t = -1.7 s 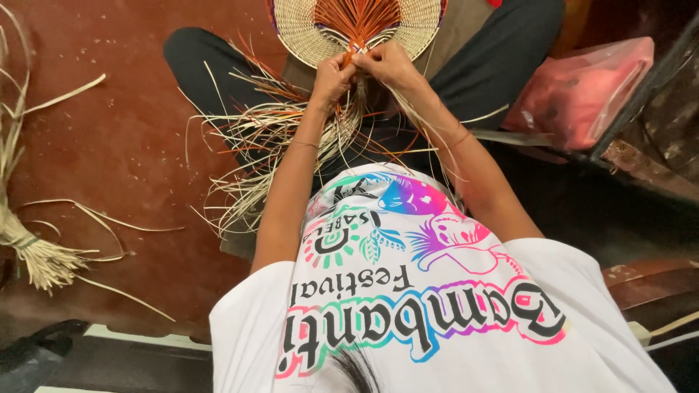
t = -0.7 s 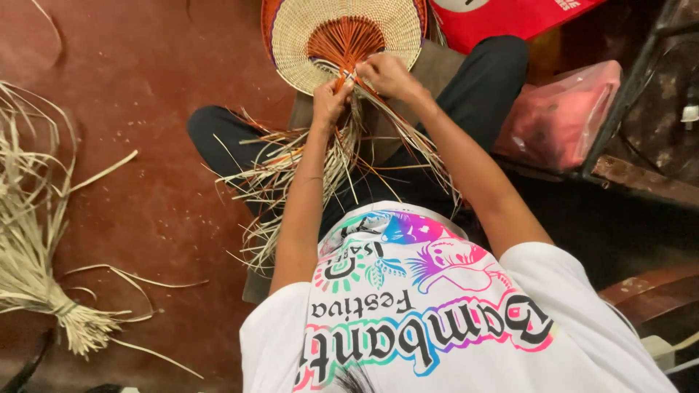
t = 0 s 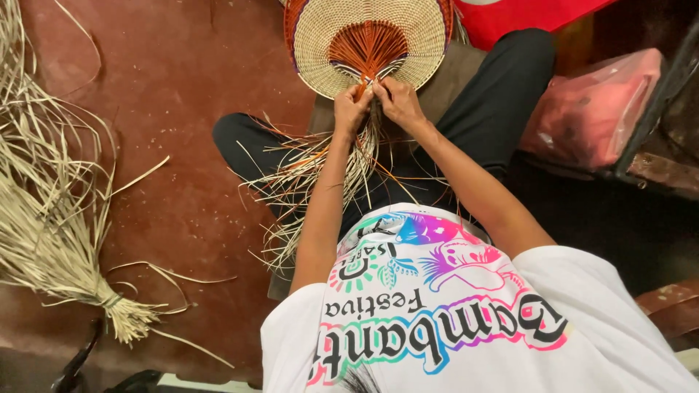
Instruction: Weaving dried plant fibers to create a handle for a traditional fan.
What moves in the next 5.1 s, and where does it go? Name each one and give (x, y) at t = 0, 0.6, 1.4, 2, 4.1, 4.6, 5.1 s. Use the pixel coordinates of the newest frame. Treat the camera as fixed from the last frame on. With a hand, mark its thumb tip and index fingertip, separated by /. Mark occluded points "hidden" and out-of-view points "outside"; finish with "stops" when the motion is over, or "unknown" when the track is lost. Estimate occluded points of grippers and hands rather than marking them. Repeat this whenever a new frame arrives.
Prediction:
woven fan with loose fiber ends: (368, 44) (373, 50) (377, 50) (370, 51) (355, 54) (351, 48) (352, 55)
left hand: (371, 92)/(370, 91) (371, 99)/(371, 104) (371, 100)/(369, 100) (364, 99)/(368, 108) (373, 125)/(371, 93) (403, 96)/(389, 102) (334, 95)/(330, 96)
right hand: (373, 85)/(381, 94) (378, 97)/(387, 106) (379, 104)/(383, 112) (372, 101)/(379, 98) (354, 103)/(360, 100) (368, 97)/(376, 92) (346, 87)/(361, 100)

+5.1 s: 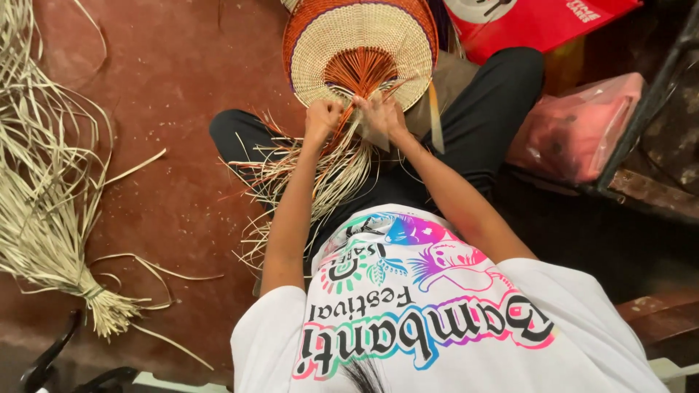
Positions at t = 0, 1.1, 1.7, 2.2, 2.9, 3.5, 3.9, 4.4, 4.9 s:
left hand: (340, 103)/(336, 104) (376, 138)/(372, 138) (331, 115)/(328, 119) (344, 96)/(346, 107) (353, 90)/(341, 108) (349, 111)/(346, 119) (355, 107)/(348, 106) (351, 112)/(348, 115) (360, 121)/(361, 123)
right hand: (352, 96)/(366, 109) (353, 106)/(365, 115) (361, 115)/(367, 108) (358, 109)/(357, 107) (363, 115)/(357, 110) stops

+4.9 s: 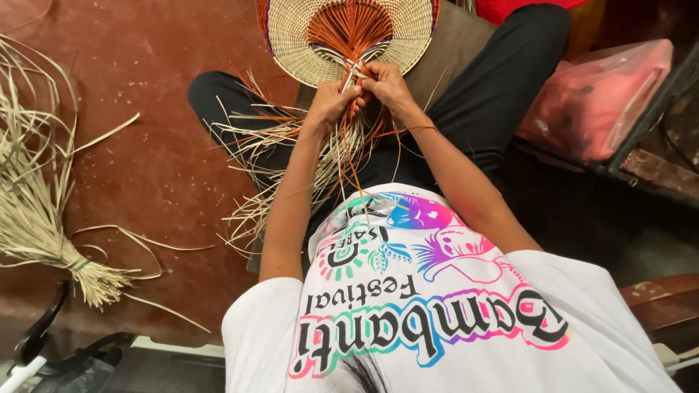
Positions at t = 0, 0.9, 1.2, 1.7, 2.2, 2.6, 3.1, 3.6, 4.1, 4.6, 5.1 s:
woven fan with loose fiber ends: (349, 27) (350, 34) (349, 39) (348, 46) (347, 42) (345, 39) (344, 41) (341, 43) (346, 41) (354, 39) (361, 39)
left hand: (360, 90)/(361, 92) (356, 89)/(355, 94) (350, 79)/(347, 100) (346, 89)/(349, 102) (355, 82)/(346, 94) (352, 86)/(355, 87) (356, 88)/(356, 86) (357, 88)/(358, 88) (357, 88)/(357, 89) (357, 90)/(361, 89) (361, 89)/(363, 91)
right hand: (362, 85)/(355, 79) (366, 84)/(367, 85) (365, 91)/(367, 89) (359, 92)/(367, 92) (364, 91)/(364, 87) (364, 86)/(366, 84) (365, 85)/(368, 87) (366, 90)/(368, 91) (361, 93)/(364, 86) (369, 97)/(373, 97) (384, 100)/(387, 98)

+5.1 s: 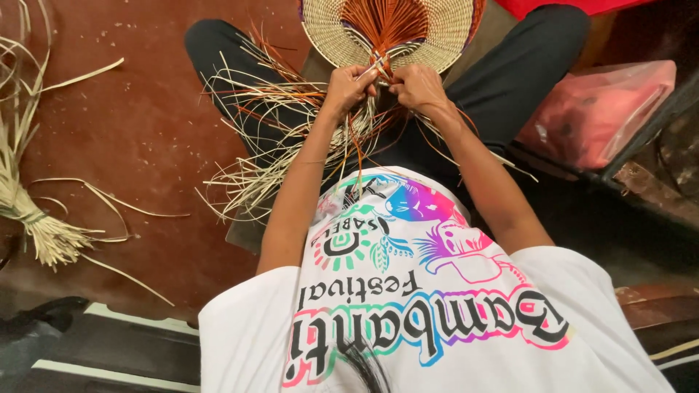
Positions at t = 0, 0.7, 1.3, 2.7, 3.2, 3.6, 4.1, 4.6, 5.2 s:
left hand: (376, 75)/(377, 78) (373, 70)/(376, 68) (376, 67)/(376, 67) (370, 61)/(370, 78) (381, 67)/(375, 78) (374, 61)/(370, 78) (375, 60)/(373, 76) (382, 64)/(375, 70) (383, 68)/(371, 73)
right hand: (396, 90)/(399, 89) (380, 80)/(383, 84) (368, 58)/(368, 65) (384, 95)/(388, 94) (375, 49)/(376, 44) (393, 67)/(386, 62) (396, 67)/(394, 62) (382, 56)/(391, 58) (371, 69)/(357, 58)

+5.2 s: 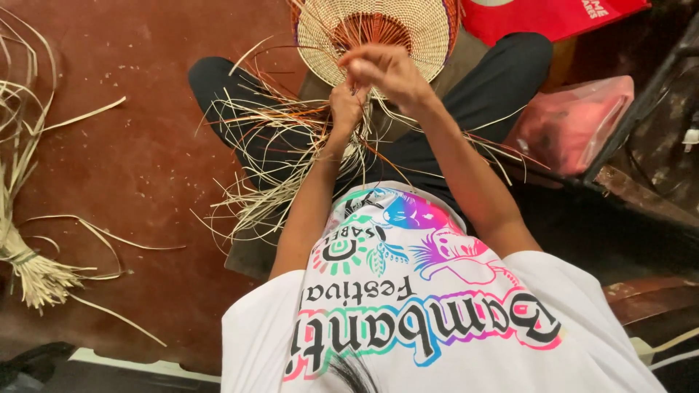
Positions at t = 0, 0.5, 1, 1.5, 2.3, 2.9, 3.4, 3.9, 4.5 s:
woven fan with loose fiber ends: (369, 35) (369, 34) (356, 29) (359, 26) (357, 27) (362, 34) stops
left hand: (368, 83)/(357, 90) (369, 75)/(353, 94) (358, 64)/(344, 90) (361, 66)/(346, 90) (361, 69)/(353, 78) (364, 85)/(359, 84) (363, 95)/(364, 94) (363, 100)/(362, 92) (343, 82)/(357, 86)
right hand: (353, 70)/(340, 63) (380, 76)/(384, 77) (428, 96)/(428, 95) (385, 66)/(382, 49) (382, 88)/(378, 95) (342, 118)/(339, 128) (366, 67)/(374, 88) (369, 91)/(370, 95) (371, 86)/(376, 97)

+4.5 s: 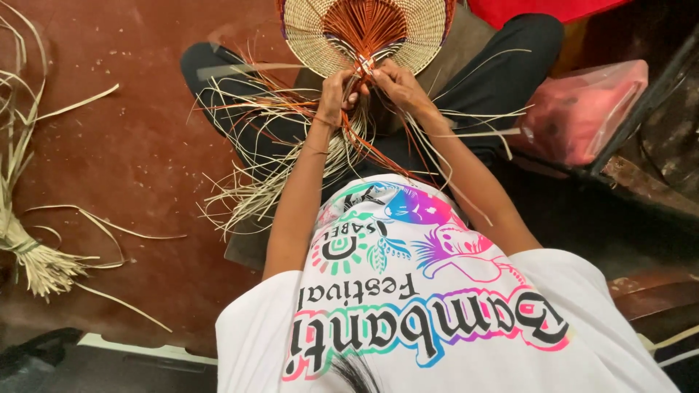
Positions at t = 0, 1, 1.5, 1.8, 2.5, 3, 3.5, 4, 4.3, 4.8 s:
left hand: (345, 71)/(360, 76) (373, 82)/(370, 80) (373, 84)/(371, 81) (368, 89)/(370, 81) (375, 84)/(369, 86) (372, 80)/(365, 84) (373, 82)/(364, 89) (375, 83)/(369, 90) (364, 70)/(363, 84) (363, 70)/(365, 78)
right hand: (374, 76)/(379, 87) (381, 55)/(372, 81) (363, 73)/(381, 90) (371, 87)/(378, 89) (371, 95)/(378, 100) (371, 95)/(384, 94) (371, 97)/(376, 88) (371, 93)/(373, 89) (373, 78)/(371, 92) (369, 88)/(377, 101)

